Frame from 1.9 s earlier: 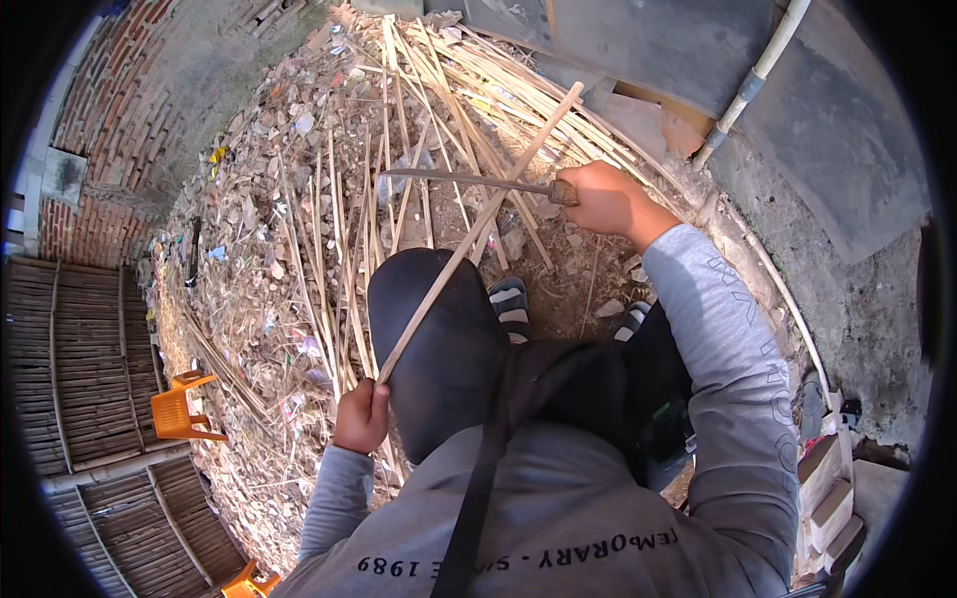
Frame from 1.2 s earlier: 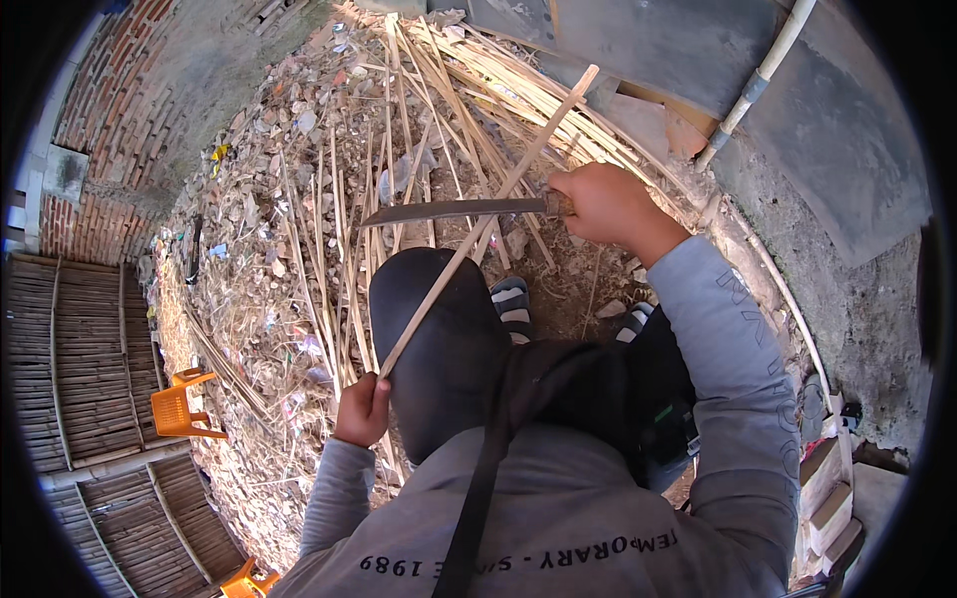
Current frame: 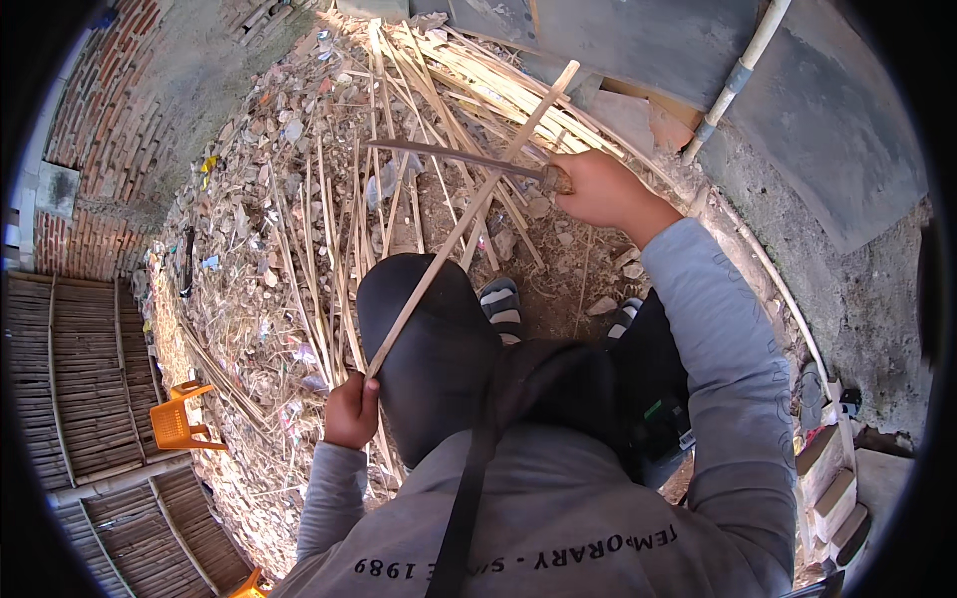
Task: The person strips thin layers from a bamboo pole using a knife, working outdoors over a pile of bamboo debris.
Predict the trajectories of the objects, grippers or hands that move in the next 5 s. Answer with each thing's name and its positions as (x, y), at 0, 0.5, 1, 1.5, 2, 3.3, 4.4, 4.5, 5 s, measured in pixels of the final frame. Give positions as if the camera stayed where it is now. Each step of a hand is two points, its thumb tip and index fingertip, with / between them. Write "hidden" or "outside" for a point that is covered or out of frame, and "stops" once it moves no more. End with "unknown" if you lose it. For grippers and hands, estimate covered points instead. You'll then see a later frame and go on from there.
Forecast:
long knife with wooden handle: (471, 158) (483, 143) (514, 118) (522, 98) (534, 94) (466, 181) (489, 159) (448, 206) (440, 227)
flat bamboo strip: (470, 214) (465, 214) (459, 213) (450, 220) (465, 208) (464, 232) (473, 231) (469, 229) (458, 221)
left hand: (375, 379)/(365, 397) (372, 378)/(363, 395) (370, 377)/(360, 396) (365, 387)/(357, 398) (378, 361)/(361, 348) (384, 364)/(374, 382) stops
right hand: (564, 191)/(556, 166) (575, 186)/(567, 159) (591, 171)/(588, 148) (601, 155)/(603, 140) (600, 152)/(609, 138) (551, 211)/(548, 190) (564, 203)/(554, 182) (547, 228)/(543, 215) (542, 236)/(534, 220)

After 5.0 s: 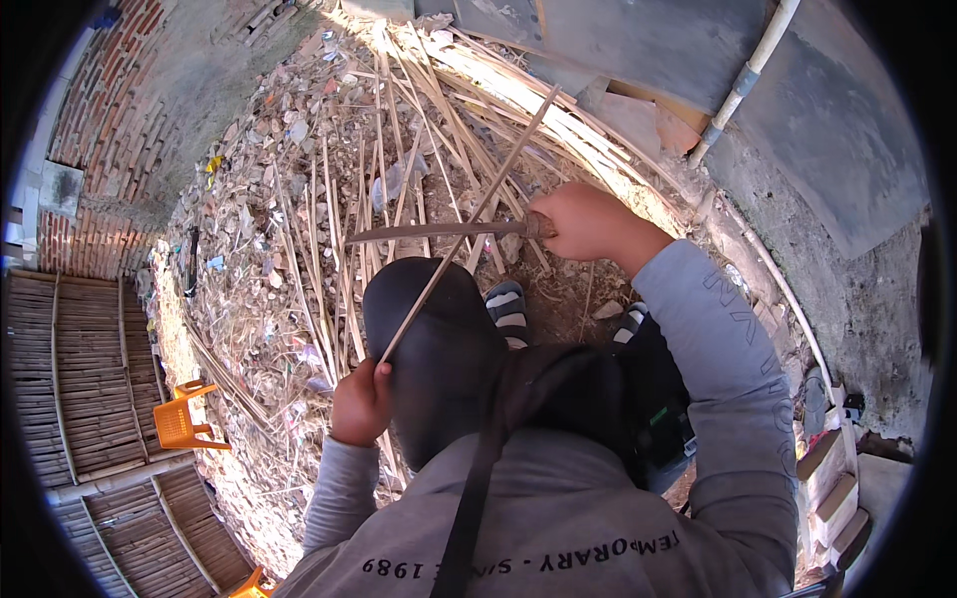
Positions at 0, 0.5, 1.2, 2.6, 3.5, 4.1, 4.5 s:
long knife with wooden handle: (452, 229) (455, 221) (493, 172) (476, 176) (489, 168) (455, 197) (462, 198)
flat bamboo strip: (470, 223) (470, 224) (480, 234) (482, 230) stops
right hand: (554, 240)/(547, 223) (558, 232)/(552, 215) (574, 212)/(571, 195) (565, 214)/(566, 201) (577, 208)/(578, 193) (556, 221)/(556, 206) (561, 221)/(560, 207)

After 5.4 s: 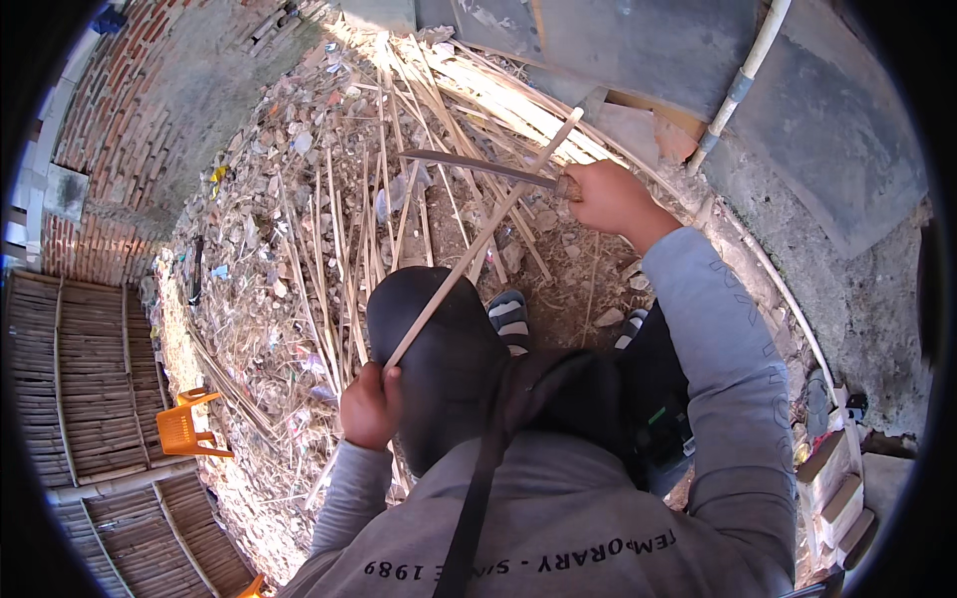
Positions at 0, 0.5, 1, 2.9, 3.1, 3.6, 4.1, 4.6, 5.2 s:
long knife with wooden handle: (490, 167) (470, 186) (461, 192) (481, 186) (479, 172) (475, 188) stops
right hand: (576, 203)/(576, 187) (560, 220)/(561, 200) (557, 219)/(555, 209) (567, 217)/(568, 200) (568, 210)/(572, 189) (569, 213)/(569, 200) stops

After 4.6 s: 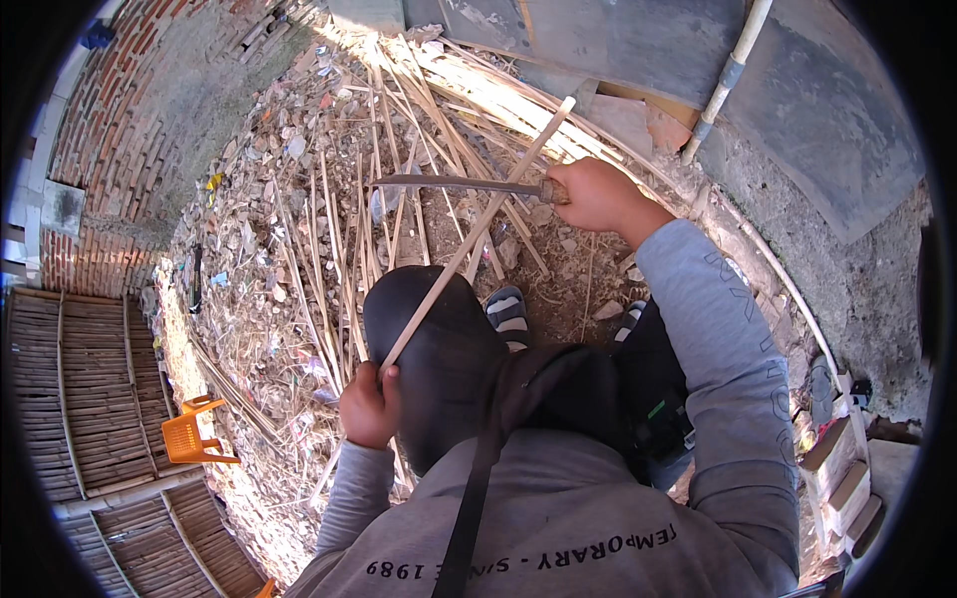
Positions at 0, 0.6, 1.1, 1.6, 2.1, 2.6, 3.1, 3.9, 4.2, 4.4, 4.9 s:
long knife with wooden handle: (468, 182) (467, 183) (473, 172) (476, 178) (597, 81) (584, 142) (577, 140) (576, 161) (565, 161) (571, 154) (554, 145)
flat bamboo strip: (476, 232) (476, 230) (476, 233) (481, 238) (394, 210) (295, 261) (300, 268) (300, 268) (300, 268) (300, 268) hidden
long thin bamboo strip: hidden hidden hidden hidden hidden hidden hidden hidden hidden (441, 138) (340, 94)
left hand: (393, 366)/(380, 382) (393, 366)/(379, 382) (393, 364)/(380, 381) (392, 364)/(378, 381) (344, 352)/(335, 363) (334, 312)/(330, 313) (466, 152)/(448, 163) (521, 261)/(520, 259) (514, 252)/(506, 252) (503, 228)/(491, 225) (341, 182)/(338, 187)
right hand: (564, 207)/(563, 195) (562, 207)/(563, 193) (562, 209)/(554, 187) (563, 209)/(561, 189) (631, 151)/(642, 142) (629, 180)/(631, 169) (625, 186)/(629, 177) (622, 201)/(624, 193) (619, 202)/(619, 191) (619, 199)/(620, 188) (609, 186)/(612, 177)

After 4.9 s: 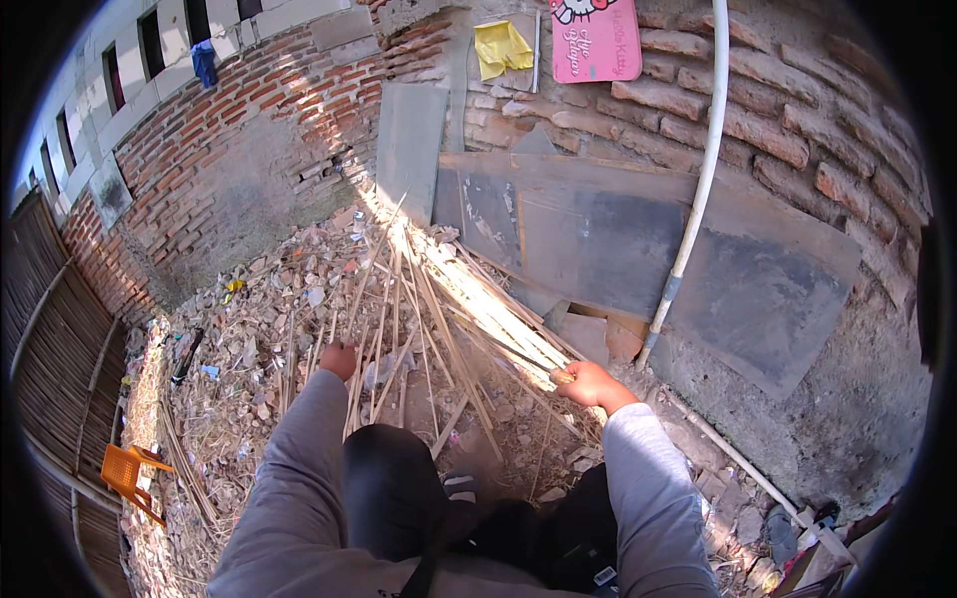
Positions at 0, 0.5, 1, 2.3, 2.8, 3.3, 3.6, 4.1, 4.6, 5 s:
long knife with wooden handle: (520, 356) (523, 330) (490, 319) (407, 435) (425, 394) (439, 380) (481, 353) (471, 324) (495, 290) (430, 410)
long thin bamboo strip: (368, 272) (309, 183) (418, 320) (462, 372) (475, 376) (474, 385) (479, 409) (488, 393) (493, 374) (479, 382)
left hand: (349, 345)/(345, 347) (301, 390)/(306, 405) (330, 524)/(339, 539) (344, 530)/(343, 533) (344, 530)/(341, 533) (333, 539)/(328, 544) (320, 540)/(315, 542) (312, 542)/(311, 547) (347, 518)/(336, 511) (336, 521)/(334, 532)
right hand: (558, 391)/(564, 384) (562, 383)/(568, 374) (534, 373)/(539, 356) (483, 438)/(482, 426) (500, 420)/(498, 410) (511, 407)/(510, 398) (530, 396)/(527, 382) (516, 388)/(510, 365) (503, 379)/(504, 373) (507, 423)/(500, 408)

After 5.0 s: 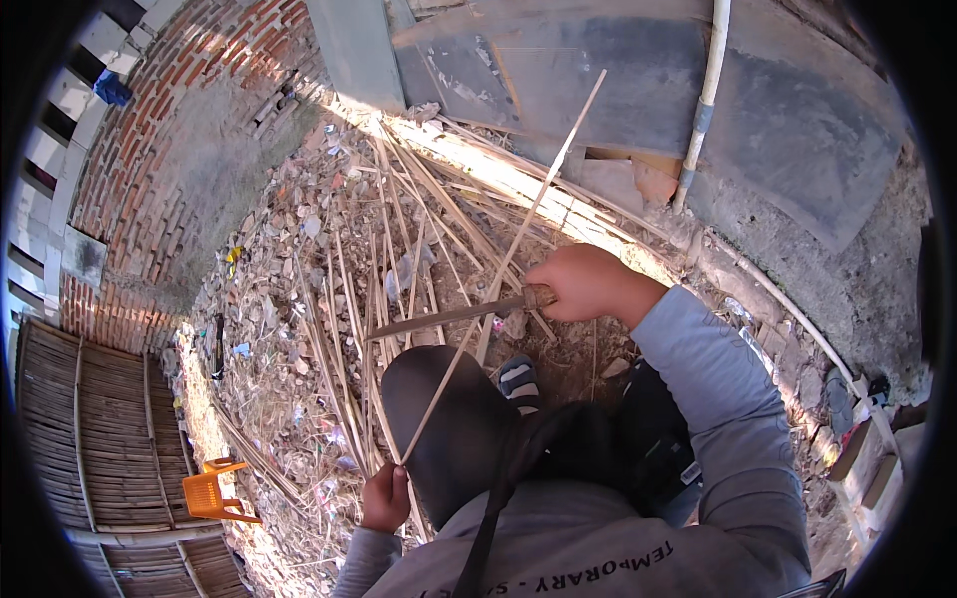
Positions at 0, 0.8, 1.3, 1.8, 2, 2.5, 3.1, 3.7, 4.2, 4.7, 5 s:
long knife with wooden handle: (461, 314) (475, 259) (500, 286) (532, 228) (468, 302) (518, 223) (461, 263) (463, 257) (468, 220) (453, 273) (477, 261)
long thin bamboo strip: (507, 262) (510, 279) (506, 313) (502, 283) (516, 288) (498, 277) (478, 266) (499, 249) (513, 261) (514, 269) (511, 280)
left hand: (400, 468)/(402, 479) (402, 466)/(403, 480) (410, 464)/(410, 470) (406, 461)/(405, 470) (405, 465)/(404, 475) (398, 457)/(399, 470) (396, 465)/(399, 478) (402, 460)/(402, 469) (400, 453)/(399, 449) (417, 443)/(413, 441) (415, 453)/(417, 458)
right hand: (552, 306)/(540, 289) (562, 281)/(552, 260) (566, 293)/(564, 282) (565, 261)/(565, 248) (563, 297)/(558, 281) (576, 266)/(576, 254) (547, 286)/(548, 272) (547, 282)/(546, 265) (515, 290)/(510, 253) (526, 302)/(534, 282) (545, 287)/(549, 277)

